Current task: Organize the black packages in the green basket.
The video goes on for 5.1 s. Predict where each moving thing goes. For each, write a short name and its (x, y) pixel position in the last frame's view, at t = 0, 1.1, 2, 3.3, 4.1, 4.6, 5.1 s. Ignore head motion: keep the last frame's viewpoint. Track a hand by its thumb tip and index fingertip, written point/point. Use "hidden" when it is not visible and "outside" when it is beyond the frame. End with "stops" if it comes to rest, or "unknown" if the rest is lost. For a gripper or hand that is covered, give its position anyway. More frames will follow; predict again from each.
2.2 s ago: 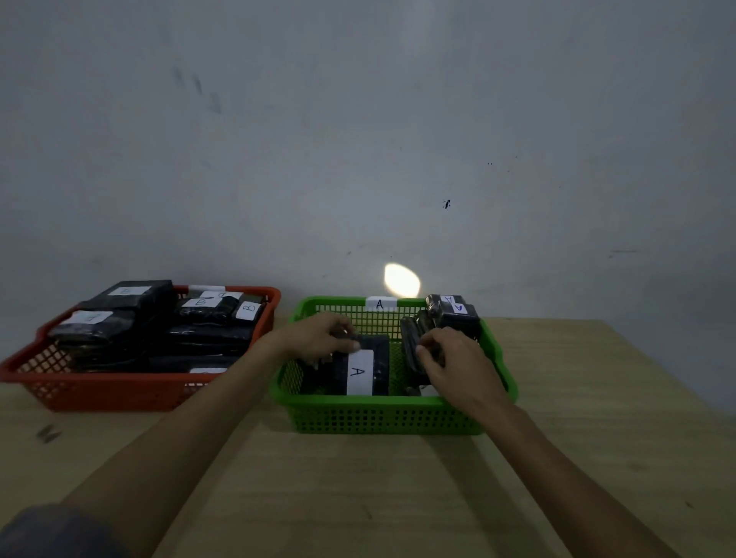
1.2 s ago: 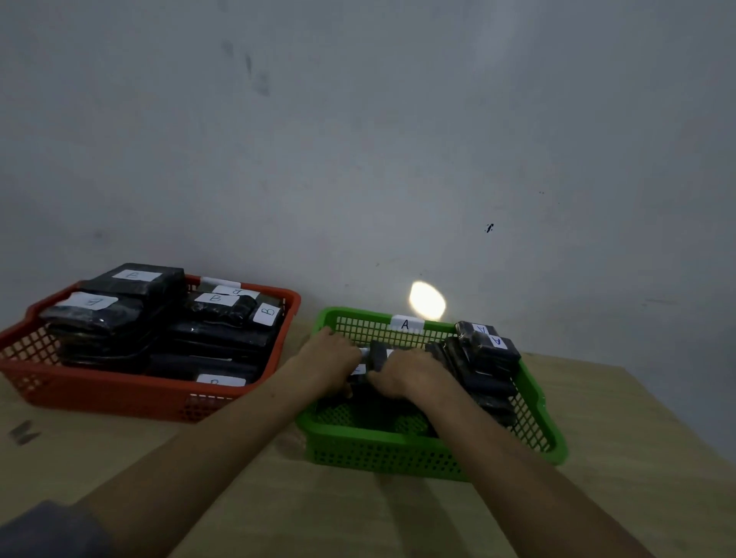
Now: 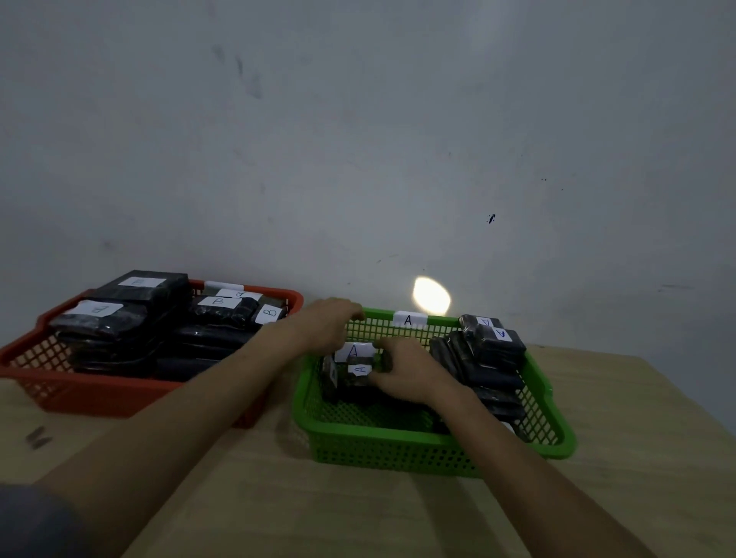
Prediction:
small black package with A label: (360, 375) (442, 344) (437, 348) (432, 351) (344, 369) (343, 382) (337, 386)
small black package with A label: (330, 375) (330, 375) (329, 388) (360, 373) (352, 368) stops
black package with wide A label: (354, 352) (374, 354) (361, 349) stops
small black package with blue A label: (500, 343) (500, 343) (500, 343) (500, 343) (500, 343) (500, 343) (486, 341)
left hand: (340, 329)/(363, 312) (357, 355)/(363, 344) (326, 399)/(328, 359) (358, 383)/(372, 351) (339, 322)/(351, 322) stops
right hand: (370, 371)/(376, 353) (424, 358)/(443, 330) (419, 353)/(440, 334) (413, 359)/(434, 339) (326, 374)/(360, 366) (333, 395)/(348, 370) (464, 360)/(502, 323)

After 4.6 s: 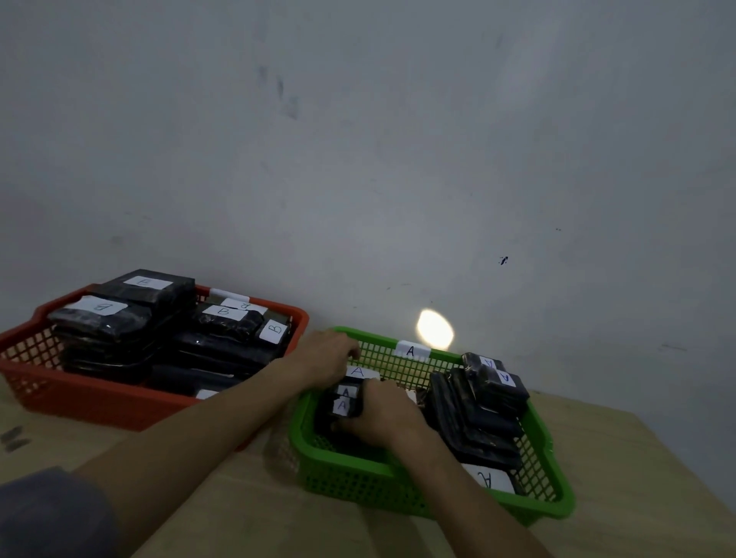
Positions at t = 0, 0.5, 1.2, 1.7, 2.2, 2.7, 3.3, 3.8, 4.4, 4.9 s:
small black package with blue A label: (503, 387) (488, 382) (416, 399) (400, 436) (406, 437) (406, 441) hidden hidden (401, 438) (389, 446)
small glossy black package with A label: (484, 364) (484, 364) (484, 364) (484, 364) (484, 364) (473, 367) (370, 416) (363, 431) (352, 451) (352, 451)
left hand: (341, 352)/(358, 349) (346, 352)/(356, 351) (339, 356)/(355, 351) (337, 360)/(353, 354) (337, 359)/(355, 355) (359, 365)/(353, 355) (354, 347)/(352, 342) (351, 375)/(347, 355) (348, 449)/(355, 423) (335, 439)/(342, 422)
right hand: (331, 423)/(347, 398) (467, 400)/(507, 366) (391, 429)/(419, 392) (384, 462)/(395, 421) (401, 460)/(393, 411) (460, 376)/(487, 367) (349, 435)/(363, 409) (345, 444)/(340, 441) (387, 451)/(402, 434) (377, 430)/(415, 435)

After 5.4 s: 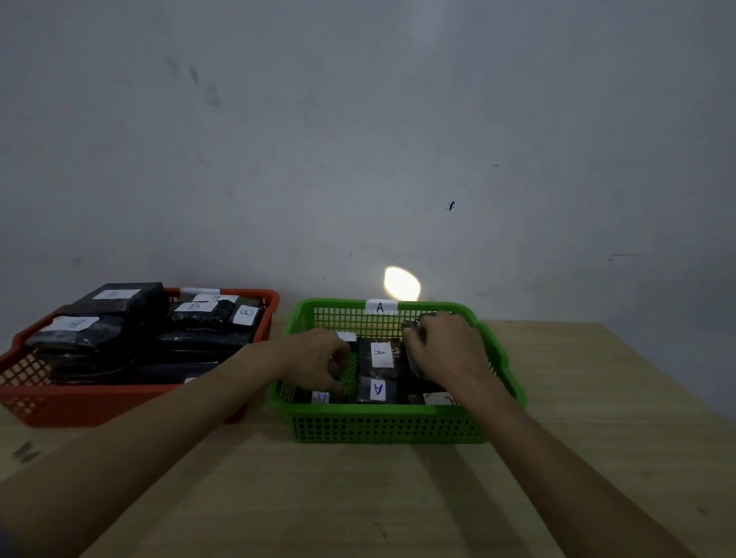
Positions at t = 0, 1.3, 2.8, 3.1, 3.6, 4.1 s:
left hand: (347, 387)/(345, 368) (347, 367)/(346, 352) (367, 402)/(370, 387) (372, 355)/(370, 356) (358, 361)/(343, 358) (360, 427)/(337, 390)
right hand: (406, 324)/(421, 346) (458, 339)/(464, 343) (438, 342)/(461, 346) (440, 341)/(462, 348) (446, 337)/(457, 343) (411, 421)/(430, 392)

